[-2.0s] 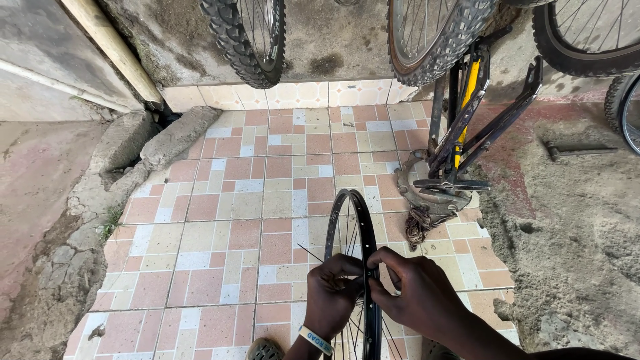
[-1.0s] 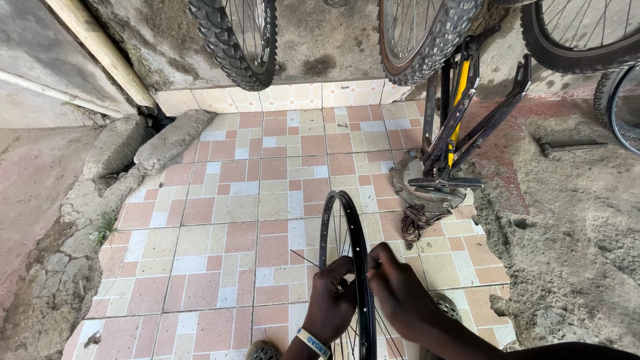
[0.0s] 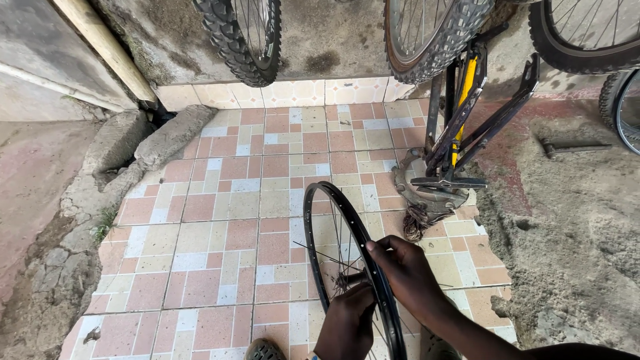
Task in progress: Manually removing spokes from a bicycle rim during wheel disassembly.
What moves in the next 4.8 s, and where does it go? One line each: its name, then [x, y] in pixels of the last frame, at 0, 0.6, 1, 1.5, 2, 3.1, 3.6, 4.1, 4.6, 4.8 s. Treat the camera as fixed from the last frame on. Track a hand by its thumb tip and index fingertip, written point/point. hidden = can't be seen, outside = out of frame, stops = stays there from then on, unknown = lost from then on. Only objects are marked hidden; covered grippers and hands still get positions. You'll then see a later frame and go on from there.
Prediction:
black bicycle rim with spokes: [354, 274] [356, 288] stops
left hand: [370, 303]/[384, 305] [364, 282]/[360, 291] [363, 282]/[374, 274] [370, 281]/[378, 278] [371, 283]/[383, 278] [364, 291]/[375, 278] [364, 284]/[362, 279] [366, 285]/[370, 280] [363, 272]/[364, 271] [353, 263]/[368, 265]
right hand: [370, 244]/[379, 263] [363, 279]/[360, 265] [373, 282]/[379, 276] [376, 284]/[379, 281] [375, 284]/[375, 281] [371, 285]/[375, 283] [371, 283]/[370, 276] [371, 283]/[370, 277] [375, 265]/[383, 270] [396, 268]/[390, 266]

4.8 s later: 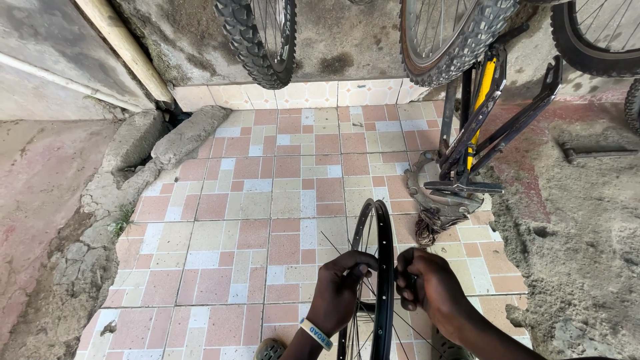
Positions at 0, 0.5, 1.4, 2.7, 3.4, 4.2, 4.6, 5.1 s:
left hand: [365, 266]/[379, 268] [370, 297]/[380, 291] [375, 296]/[376, 289] [373, 283]/[375, 281] [372, 285]/[357, 285] [376, 290]/[369, 287] [376, 289]/[371, 290] [378, 292]/[366, 296]
right hand: [408, 273]/[402, 270] [388, 245]/[405, 269] [381, 292]/[377, 280] [376, 285]/[369, 281] [372, 287]/[362, 280] [375, 286]/[364, 278] [376, 289]/[370, 284] [380, 297]/[379, 288]

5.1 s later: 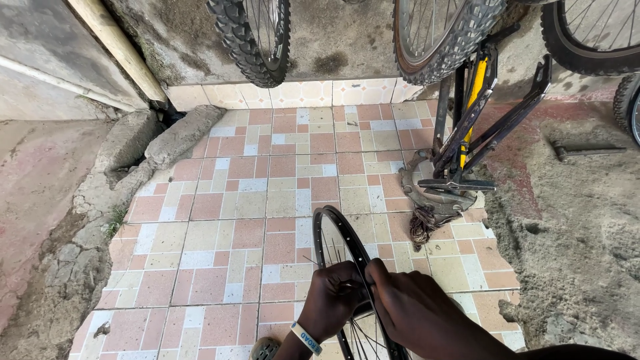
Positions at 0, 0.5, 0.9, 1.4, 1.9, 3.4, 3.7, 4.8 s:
left hand: [372, 288]/[360, 293] [359, 285]/[375, 275] [365, 281]/[362, 264] [383, 308]/[389, 311] [373, 303]/[376, 303] [360, 290]/[362, 287] [352, 291]/[372, 282] [354, 288]/[357, 282]
right hand: [375, 293]/[373, 285] [403, 252]/[402, 264] [360, 269]/[375, 283] [386, 246]/[400, 257] [383, 246]/[390, 240] [365, 290]/[373, 284] [367, 288]/[373, 280] [358, 286]/[363, 275]

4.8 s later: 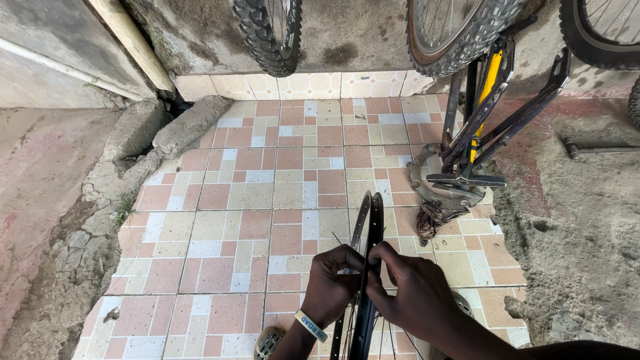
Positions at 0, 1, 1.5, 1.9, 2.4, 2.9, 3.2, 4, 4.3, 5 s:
black bicycle rim with spokes: [360, 284] [364, 281] [364, 280] [367, 278] [367, 278] [367, 279] [367, 280] [382, 273] [375, 281] [366, 286]
left hand: [363, 279]/[367, 274] [363, 276]/[370, 283] [365, 289]/[366, 281] [369, 283]/[375, 281] [365, 285]/[377, 274] [370, 280]/[382, 269] [368, 281]/[383, 267] [399, 294]/[404, 297] [383, 283]/[387, 278] [373, 274]/[371, 269]
right hand: [368, 278]/[374, 267] [370, 273]/[372, 270] [375, 288]/[379, 282] [378, 279]/[383, 276] [376, 274]/[376, 272] [408, 240]/[402, 257] [405, 236]/[405, 258] [398, 217]/[394, 225] [376, 261]/[376, 251] [376, 274]/[368, 258]

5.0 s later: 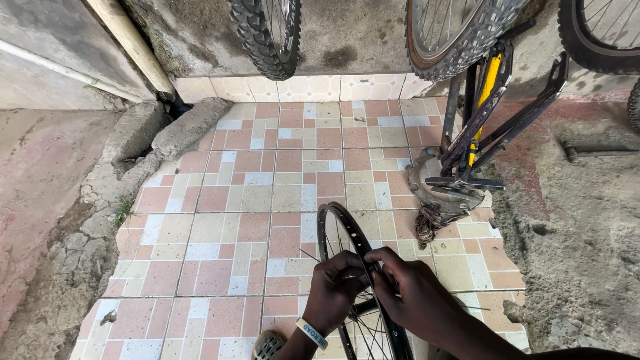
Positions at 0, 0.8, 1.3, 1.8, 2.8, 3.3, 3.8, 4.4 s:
left hand: [370, 278]/[368, 273] [382, 287]/[385, 293] [378, 289]/[382, 290] [378, 291]/[384, 287] [371, 285]/[368, 284] [365, 279]/[367, 277] [367, 277]/[360, 279] [364, 296]/[374, 282]
right hand: [373, 279]/[365, 262] [389, 289]/[390, 286] [384, 291]/[381, 284] [379, 288]/[381, 287] [376, 282]/[373, 280] [373, 277]/[373, 275] [375, 274]/[372, 274] [371, 281]/[374, 274]

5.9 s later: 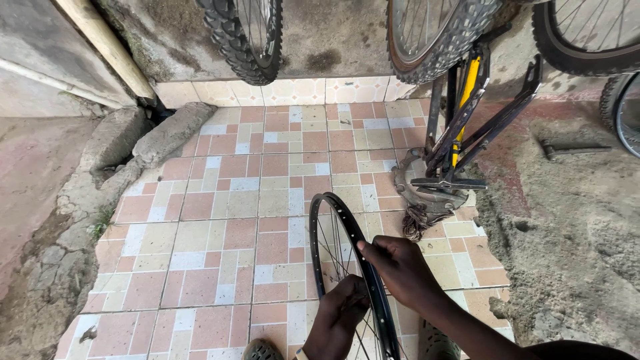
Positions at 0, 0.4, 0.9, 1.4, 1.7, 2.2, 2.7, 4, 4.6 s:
left hand: [365, 302]/[364, 305] [344, 292]/[353, 283] [345, 284]/[352, 279] [342, 284]/[349, 280] [349, 288]/[361, 277] [352, 279]/[363, 274] [347, 292]/[343, 288] [354, 288]/[343, 287] [353, 283]/[361, 279]
right hand: [359, 243]/[390, 263] [382, 242]/[366, 239] [352, 279]/[354, 270] [354, 280]/[356, 275] [357, 277]/[357, 272] [355, 277]/[360, 280] [355, 286]/[355, 282] [358, 288]/[359, 283] [362, 285]/[360, 278]

